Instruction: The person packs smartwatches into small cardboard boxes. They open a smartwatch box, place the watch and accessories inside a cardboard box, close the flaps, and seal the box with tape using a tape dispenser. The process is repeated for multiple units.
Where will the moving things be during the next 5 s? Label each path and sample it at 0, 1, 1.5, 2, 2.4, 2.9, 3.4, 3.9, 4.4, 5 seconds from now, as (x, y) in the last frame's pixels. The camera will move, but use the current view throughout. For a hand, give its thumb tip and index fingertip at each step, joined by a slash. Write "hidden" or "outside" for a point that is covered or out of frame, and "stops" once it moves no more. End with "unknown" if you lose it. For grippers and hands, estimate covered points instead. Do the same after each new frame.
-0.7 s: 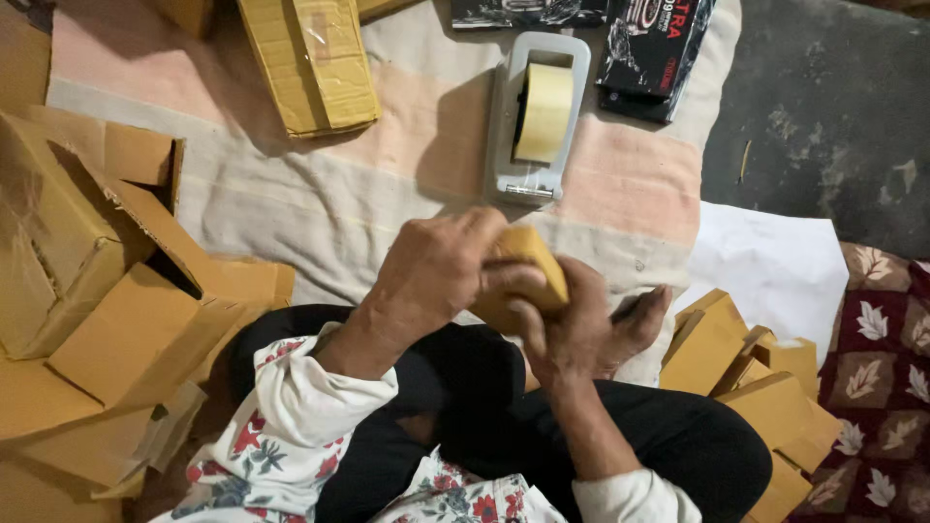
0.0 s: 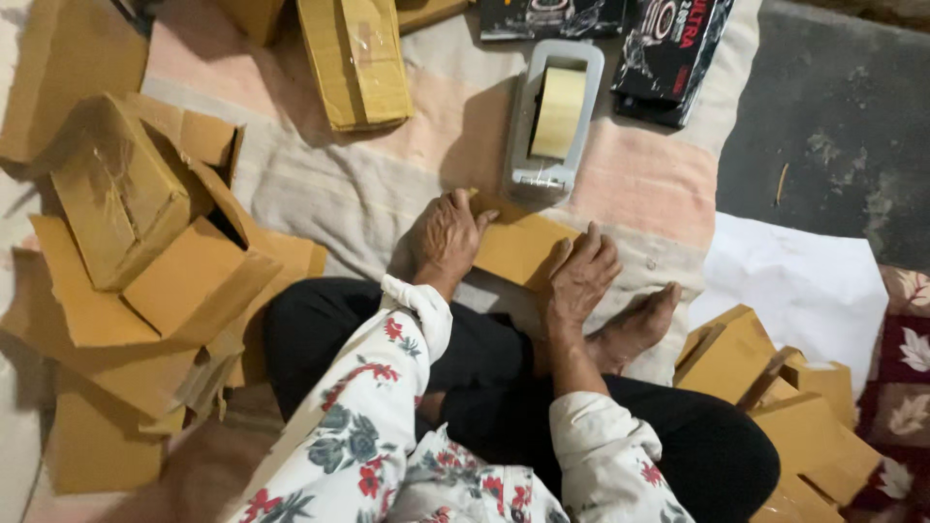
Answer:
small brown cardboard box: (513, 243) (503, 260) (521, 266) (515, 258) (520, 262) (530, 257) (530, 259) (526, 263) (519, 251) (521, 248)
left hand: (489, 217)/(464, 200) (487, 228)/(457, 215) (481, 298)/(487, 230) (479, 294)/(484, 225) (487, 295)/(487, 220) (512, 302)/(513, 209) (503, 295)/(502, 216) (496, 296)/(500, 219) (499, 292)/(495, 209) (491, 288)/(495, 218)
right hand: (567, 242)/(595, 227) (484, 304)/(509, 244) (502, 305)/(536, 232) (514, 309)/(529, 227) (490, 299)/(501, 222) (506, 293)/(538, 223) (520, 299)/(557, 220) (506, 295)/(522, 221) (501, 292)/(524, 214) (533, 288)/(548, 224)

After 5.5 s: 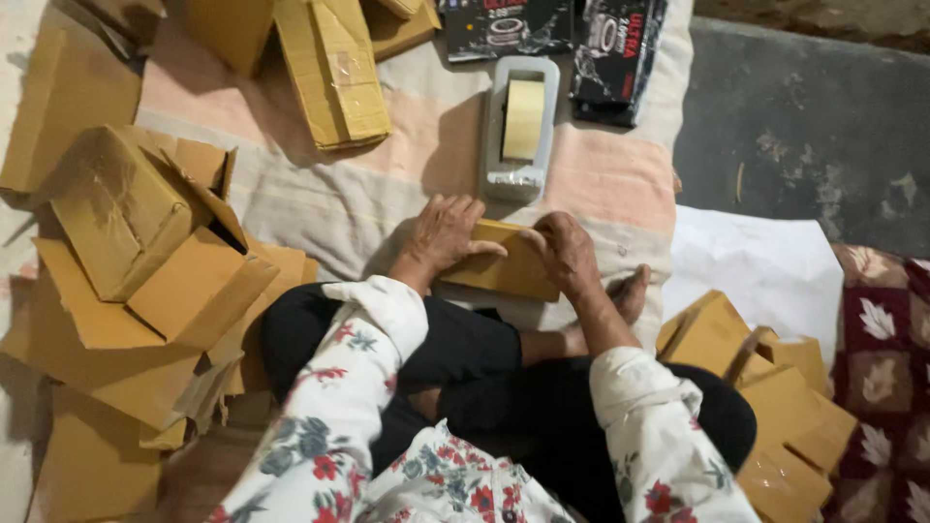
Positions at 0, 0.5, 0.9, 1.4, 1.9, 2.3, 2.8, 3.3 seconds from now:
small brown cardboard box: (501, 259) (515, 241) (515, 230) (517, 238) (525, 234) (522, 237) (507, 236) (521, 239)
left hand: (504, 259)/(471, 222) (473, 270)/(471, 200) (453, 259)/(436, 190) (458, 262)/(435, 201) (472, 264)/(472, 189) (471, 269)/(468, 187) (531, 273)/(535, 230) (477, 270)/(479, 201)
right hand: (524, 234)/(541, 227) (485, 240)/(539, 206) (479, 271)/(518, 210) (468, 266)/(470, 207) (522, 280)/(561, 196) (509, 278)/(570, 209) (539, 251)/(563, 210) (522, 288)/(558, 208)

